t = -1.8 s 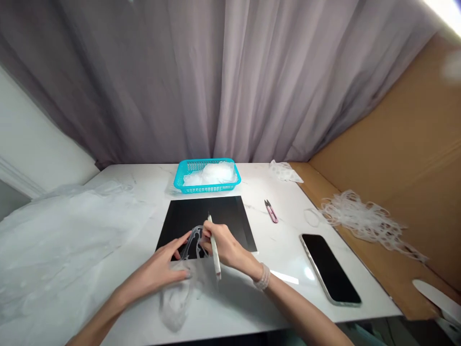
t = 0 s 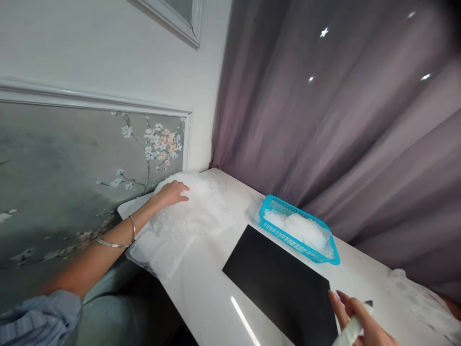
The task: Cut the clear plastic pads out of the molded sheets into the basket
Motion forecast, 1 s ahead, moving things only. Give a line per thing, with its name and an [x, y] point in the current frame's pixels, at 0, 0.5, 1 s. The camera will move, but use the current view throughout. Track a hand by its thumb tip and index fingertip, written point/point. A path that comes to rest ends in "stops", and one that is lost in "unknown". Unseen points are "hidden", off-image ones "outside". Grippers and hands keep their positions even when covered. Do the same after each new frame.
molded clear plastic sheet: [184, 197] [183, 194] [171, 128]
left hand: [191, 195]/[189, 189] [186, 172]/[186, 173] [178, 44]/[179, 51]

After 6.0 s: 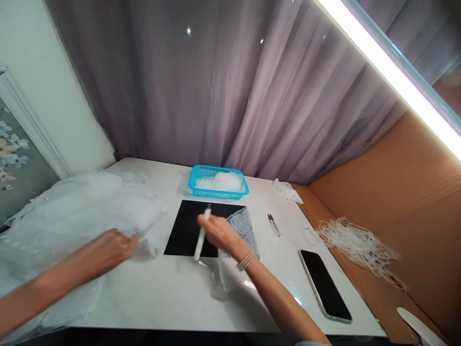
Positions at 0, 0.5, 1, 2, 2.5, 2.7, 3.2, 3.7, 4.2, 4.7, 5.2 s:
white craft knife: [202, 235] [303, 179] outside [253, 263] [256, 258] [269, 261] [264, 223] [252, 225] [247, 227] [241, 236] [265, 230]
molded clear plastic sheet: [234, 245] [265, 241] [321, 282] [206, 236] stops
molded clear plastic sheet: [152, 237] [141, 212] [141, 212] [153, 225] [163, 200] stops
clear plastic pad: hidden hidden hidden hidden hidden hidden [240, 220] [240, 220] [240, 220] [240, 220] [250, 220]
right hand: [213, 226]/[206, 227] [267, 174]/[285, 173] [378, 150]/[406, 157] [251, 252]/[246, 245] [253, 249]/[252, 248] [258, 241]/[254, 242] [250, 209]/[243, 209] [237, 216]/[233, 217] [235, 218]/[231, 220] [234, 221]/[232, 216] [261, 219]/[257, 213]

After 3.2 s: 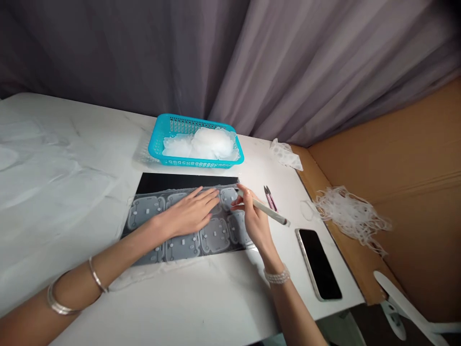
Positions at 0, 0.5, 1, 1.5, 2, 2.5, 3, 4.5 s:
white craft knife: [267, 210] [249, 210] [241, 214] [232, 223] [264, 214] [295, 217] [264, 219] [251, 213]
clear plastic pad: [229, 198] [229, 198] [229, 198] [229, 198] [242, 196] [240, 201] [216, 214] [197, 206]
left hand: [211, 213]/[222, 203] [213, 215]/[222, 206] [212, 214]/[220, 207] [212, 213]/[220, 204] [210, 211]/[224, 201] [218, 188]/[230, 198] [228, 210]/[225, 210] [181, 201]/[190, 196]
right hand: [247, 190]/[236, 186] [226, 197]/[221, 196] [223, 201]/[217, 201] [222, 202]/[219, 193] [259, 199]/[254, 190] [270, 198]/[251, 191] [238, 203]/[252, 211] [216, 199]/[235, 205]

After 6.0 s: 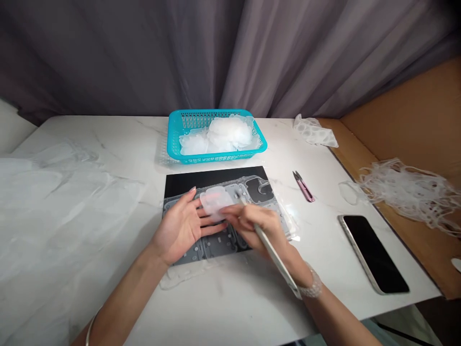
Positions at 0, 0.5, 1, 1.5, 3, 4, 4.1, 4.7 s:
white craft knife: [275, 258] [293, 218] [279, 218] [285, 161] [248, 209] [228, 238] [232, 237] [325, 243]
clear plastic pad: [218, 202] [218, 206] [220, 210] [246, 131] hidden hidden hidden hidden
clear plastic pad: hidden hidden hidden [233, 194] [233, 194] [233, 194] [233, 194] [247, 198]
left hand: [199, 189]/[220, 193] [194, 187]/[218, 191] [197, 189]/[223, 194] [208, 206]/[214, 193] [220, 230]/[224, 207] [218, 229]/[224, 205] [217, 228]/[224, 205] [213, 202]/[232, 205]
right hand: [231, 220]/[255, 231] [252, 191]/[269, 205] [239, 201]/[259, 210] [254, 137]/[271, 151] [221, 198]/[222, 206] [221, 208]/[211, 198] [224, 206]/[212, 197] [272, 211]/[259, 199]

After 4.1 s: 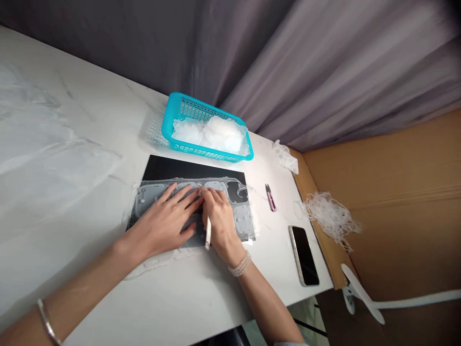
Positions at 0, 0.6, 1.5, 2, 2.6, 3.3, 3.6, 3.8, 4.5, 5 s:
white craft knife: [208, 230] [293, 238] [259, 215] [228, 245] [280, 218] [248, 197] [256, 197] [244, 227] [254, 208] [255, 213]
clear plastic pad: [215, 189] [234, 196] [197, 201] [182, 187] [186, 189] [190, 195] [201, 187] [189, 192] [196, 201] [199, 200]
left hand: [195, 220]/[205, 199] [205, 192]/[218, 200] [205, 193]/[198, 206] [174, 172]/[192, 170] [171, 172]/[196, 174] [176, 176]/[202, 181] [173, 176]/[188, 179] [172, 175]/[193, 180] [174, 174]/[202, 181] [180, 176]/[198, 178]
right hand: [206, 200]/[196, 189] [259, 209]/[247, 198] [239, 194]/[252, 201] [218, 220]/[230, 222] [267, 202]/[278, 211] [213, 186]/[229, 189] [219, 182]/[238, 189] [208, 197]/[231, 207] [218, 192]/[234, 200] [219, 190]/[238, 196]

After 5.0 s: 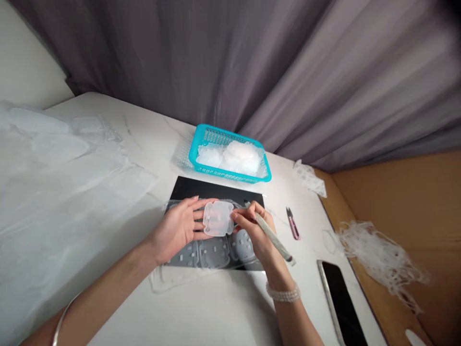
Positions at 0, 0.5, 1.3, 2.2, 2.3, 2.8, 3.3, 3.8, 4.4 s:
white craft knife: [272, 236] [249, 170] [225, 231] [215, 220] [216, 228] [209, 235] [196, 244] [219, 232] [270, 266]
clear plastic pad: [218, 218] [232, 157] hidden hidden hidden hidden hidden hidden hidden
clear plastic pad: hidden [204, 208] [204, 208] [204, 208] [204, 208] [204, 208] [204, 208] [207, 206] [212, 224]
left hand: [202, 195]/[218, 197] [201, 215]/[208, 204] [194, 223]/[198, 204] [192, 223]/[196, 203] [192, 222]/[196, 203] [191, 223]/[196, 204] [187, 225]/[196, 205] [189, 225]/[196, 205] [201, 200]/[213, 217]
right hand: [237, 210]/[255, 217] [244, 147]/[245, 154] [200, 216]/[199, 215] [197, 213]/[192, 219] [199, 218]/[193, 224] [196, 215]/[191, 221] [194, 218]/[189, 219] [210, 212]/[202, 206] [240, 230]/[222, 225]

